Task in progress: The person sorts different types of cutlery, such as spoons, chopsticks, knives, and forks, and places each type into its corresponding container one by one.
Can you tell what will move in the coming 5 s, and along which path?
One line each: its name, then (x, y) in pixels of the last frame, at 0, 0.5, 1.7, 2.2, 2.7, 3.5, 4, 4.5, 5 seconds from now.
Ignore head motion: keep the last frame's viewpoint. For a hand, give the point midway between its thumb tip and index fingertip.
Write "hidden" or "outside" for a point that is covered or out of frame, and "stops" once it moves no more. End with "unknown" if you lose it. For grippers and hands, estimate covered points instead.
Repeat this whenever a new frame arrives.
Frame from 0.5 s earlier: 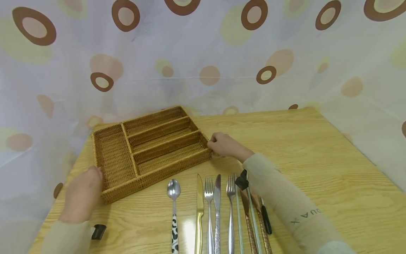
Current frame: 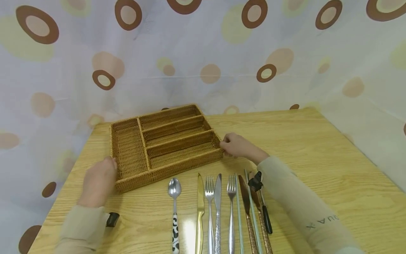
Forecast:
small black-handled spoon: (263, 203) (263, 203) (263, 203) (263, 203) (215, 200) (219, 194) (210, 172) (176, 154) (176, 157)
right hand: (225, 146) (226, 146) (225, 145) (227, 163) (228, 191) (232, 186) (224, 166) (194, 148) (190, 150)

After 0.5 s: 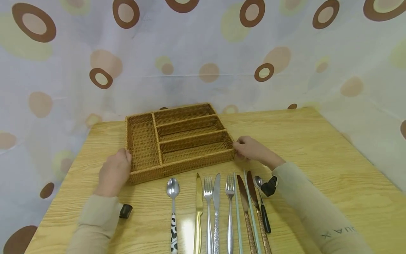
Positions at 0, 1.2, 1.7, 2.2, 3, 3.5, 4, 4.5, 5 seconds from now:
small black-handled spoon: (263, 203) (263, 203) (263, 203) (239, 197) (242, 192) (237, 168) (205, 146) (202, 150) (194, 154)
left hand: (135, 155) (136, 152) (135, 157) (135, 156) (135, 156) (135, 156) (135, 156) (136, 156) (135, 146)
right hand: (238, 147) (237, 146) (238, 164) (238, 193) (242, 188) (235, 167) (206, 147) (201, 149) (199, 153)

